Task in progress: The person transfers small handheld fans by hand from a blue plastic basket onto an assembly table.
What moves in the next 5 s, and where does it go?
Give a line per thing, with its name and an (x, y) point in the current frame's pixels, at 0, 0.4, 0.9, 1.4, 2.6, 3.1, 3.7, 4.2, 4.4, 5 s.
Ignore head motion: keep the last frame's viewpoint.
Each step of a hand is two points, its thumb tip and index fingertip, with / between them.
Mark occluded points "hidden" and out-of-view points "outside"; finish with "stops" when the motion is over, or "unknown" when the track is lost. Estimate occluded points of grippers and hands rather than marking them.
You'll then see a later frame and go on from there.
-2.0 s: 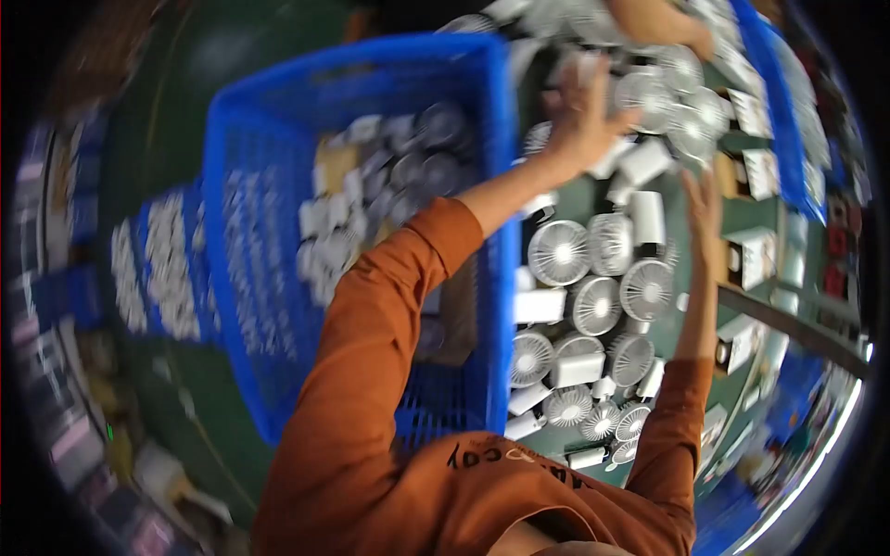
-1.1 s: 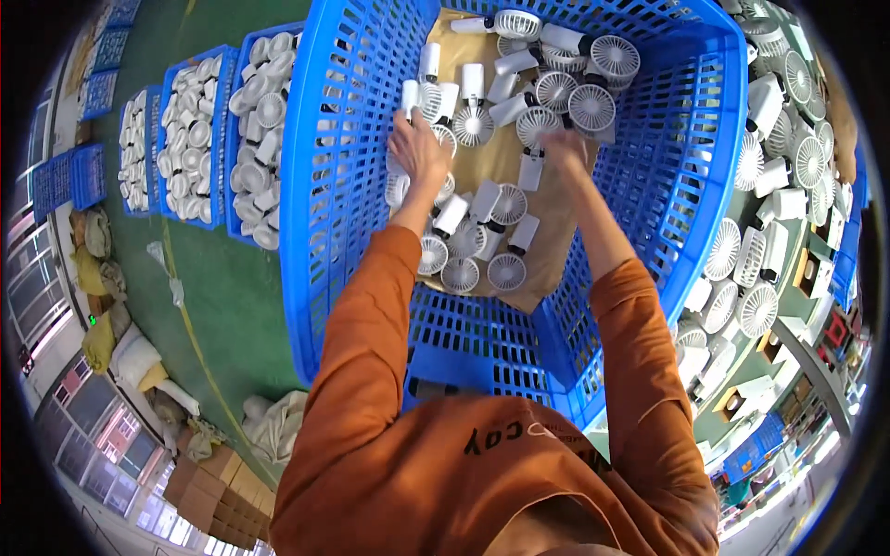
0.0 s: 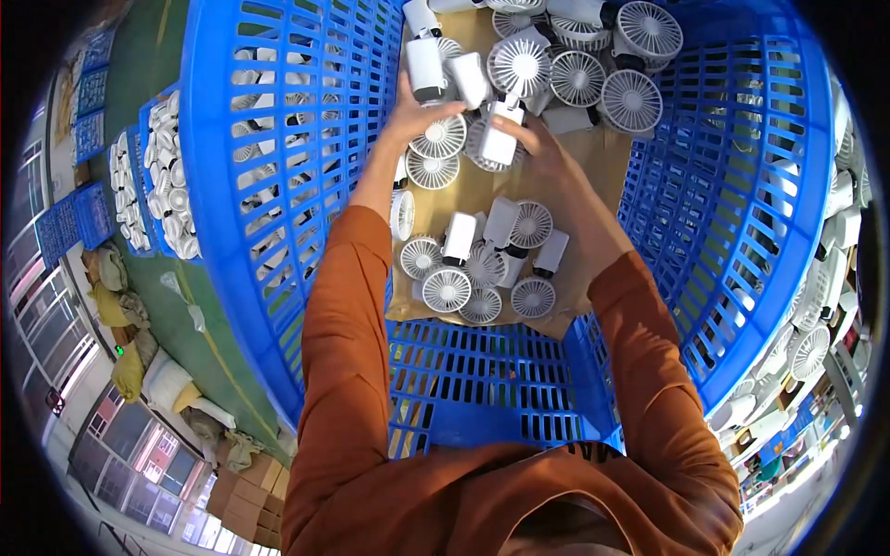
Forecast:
bunch of white handheld fans: (470, 104) (477, 146) (455, 124) (473, 179) (839, 255) (798, 177) (807, 170) stops
left hand: (458, 106)/(413, 72) (474, 171)/(435, 128) (453, 98)/(427, 67) (464, 165)/(456, 145) (854, 277)/(845, 213) (843, 198)/(816, 145) (803, 200)/(810, 142) (639, 127)/(623, 77) (621, 143)/(609, 100) (491, 186)/(478, 164)
right hand: (494, 117)/(488, 109) (507, 146)/(497, 145) (503, 135)/(489, 133) (513, 157)/(498, 150) unknown

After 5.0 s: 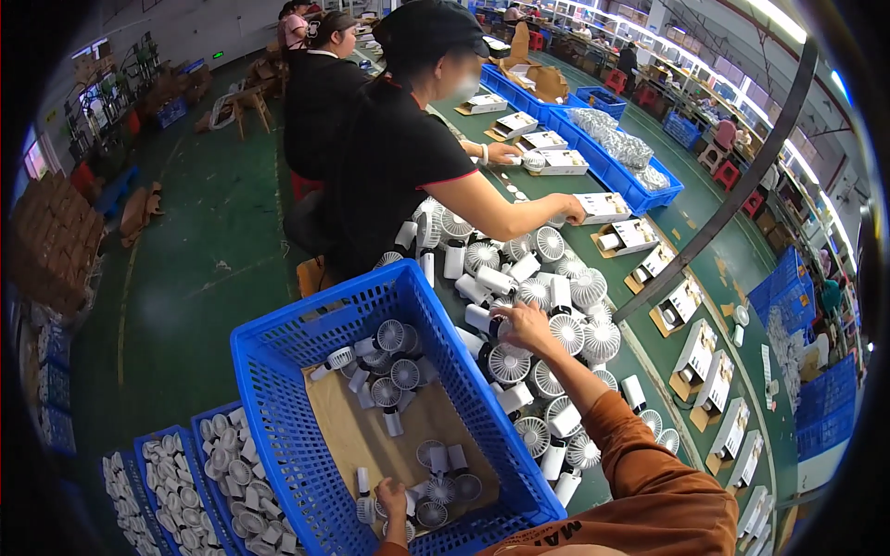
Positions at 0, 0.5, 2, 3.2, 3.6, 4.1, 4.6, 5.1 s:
bunch of white handheld fans: (435, 484) (435, 484) (434, 477) (415, 454) (411, 444) (441, 303) (517, 237) (498, 197)
left hand: (402, 484)/(388, 477) (395, 491)/(389, 486) (432, 485)/(406, 464) (407, 425)/(406, 428) (393, 424)/(395, 423) (442, 298)/(429, 280) (513, 207)/(515, 213) (461, 184)/(472, 187)
right hand: (506, 340)/(496, 317) (495, 322)/(488, 298) (448, 432)/(453, 429) (433, 421)/(432, 423) (412, 404)/(411, 409) (492, 276)/(485, 257) (532, 197)/(542, 209) (520, 180)/(519, 174)

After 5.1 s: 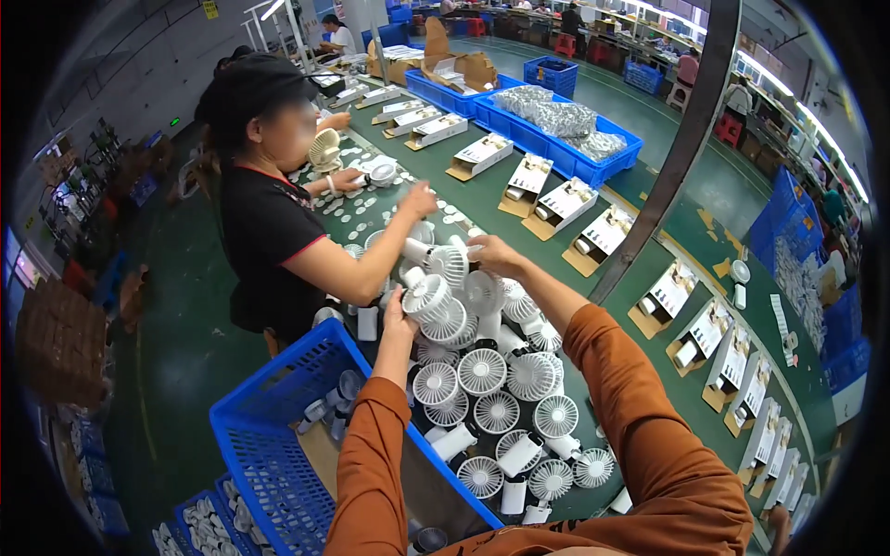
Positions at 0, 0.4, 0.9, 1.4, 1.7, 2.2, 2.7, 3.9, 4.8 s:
bunch of white handheld fans: (442, 285) (446, 281) (428, 270) stops
pair of white handheld fans: hidden hidden hidden hidden (365, 514) (381, 506) (403, 511) (453, 243) (434, 237)
left hand: (393, 284)/(409, 281) (399, 269)/(387, 276) (396, 277)/(383, 268) (363, 474)/(348, 467) (408, 498)/(406, 497) (391, 511)/(377, 491) (404, 521)/(402, 516) (442, 268)/(438, 241) (417, 287)/(411, 266)
right hand: (462, 261)/(460, 247) (472, 253)/(471, 248) (453, 256)/(459, 244) (447, 392)/(430, 381) (440, 450)/(417, 444) (454, 447)/(430, 444) (458, 446)/(434, 440) (440, 446)/(419, 427) (442, 438)/(431, 429)

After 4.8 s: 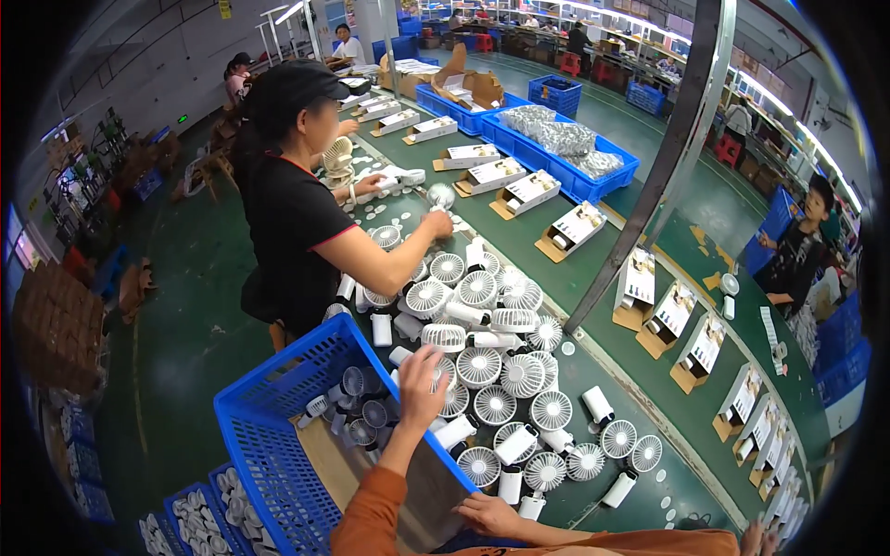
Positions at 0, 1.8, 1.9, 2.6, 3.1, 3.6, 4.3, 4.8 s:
bunch of white handheld fans: hidden (340, 412) (340, 404) (386, 467) hidden hidden (353, 479) (381, 475)
left hand: (441, 377)/(435, 356) (341, 428)/(333, 404) (342, 424)/(337, 402) (390, 482)/(387, 472) (384, 432)/(371, 426) (387, 442)/(373, 432) (370, 483)/(341, 476) (416, 500)/(389, 482)
right hand: (465, 519)/(454, 511) (465, 532)/(455, 525) (474, 534)/(464, 525) (479, 507)/(474, 496) (471, 493)/(460, 482) (463, 524)/(444, 512) (468, 523)/(451, 512) (415, 524)/(418, 480)

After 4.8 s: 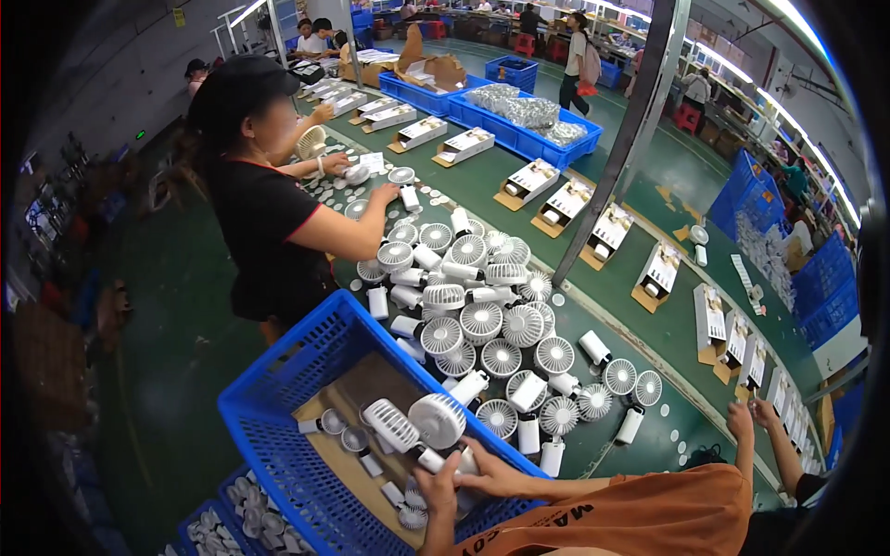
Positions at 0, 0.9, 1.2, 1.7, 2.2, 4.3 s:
bunch of white handheld fans: (421, 431) (525, 410) (549, 383) (557, 378) (559, 376) (417, 237)
left hand: (453, 456)/(425, 441) (534, 454)/(508, 421) (512, 426)/(503, 411) (513, 420)/(510, 412) (513, 420)/(511, 414) (520, 407)/(516, 404)
right hand: (454, 479)/(457, 437) (526, 437)/(519, 424) (548, 405)/(545, 392) (546, 397)/(546, 390) (547, 398)/(550, 380) (410, 248)/(428, 242)

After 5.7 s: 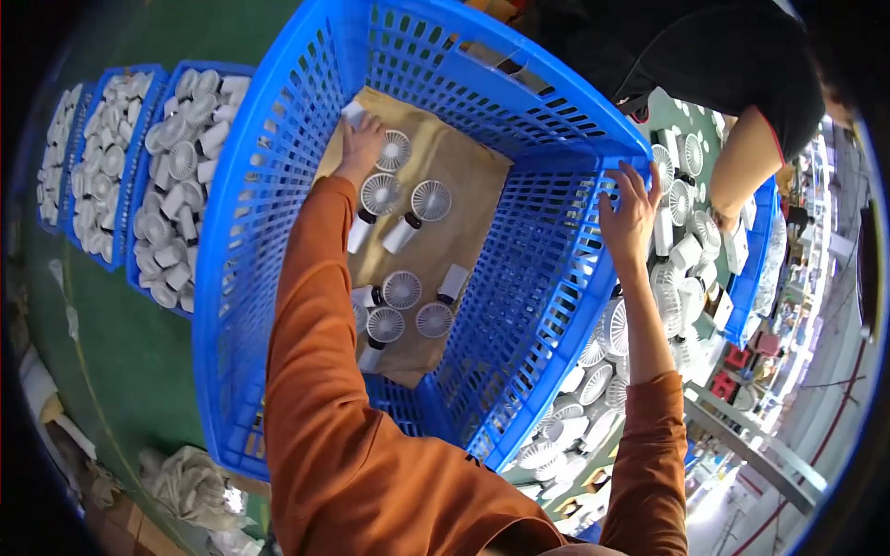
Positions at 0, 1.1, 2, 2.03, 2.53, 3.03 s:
bunch of white handheld fans: (392, 188) (400, 223) (426, 234) (408, 224) (471, 221) (684, 220)
left hand: (373, 139)/(380, 125) (407, 253)/(381, 225) (397, 263)/(393, 237) (399, 267)/(394, 240) (459, 305)/(471, 237) (656, 271)/(691, 223)
right hand: (612, 195)/(614, 173) (614, 189)/(611, 177) (591, 183)/(589, 179) (590, 184)/(588, 180) (670, 294)/(712, 275) (787, 471)/(787, 476)

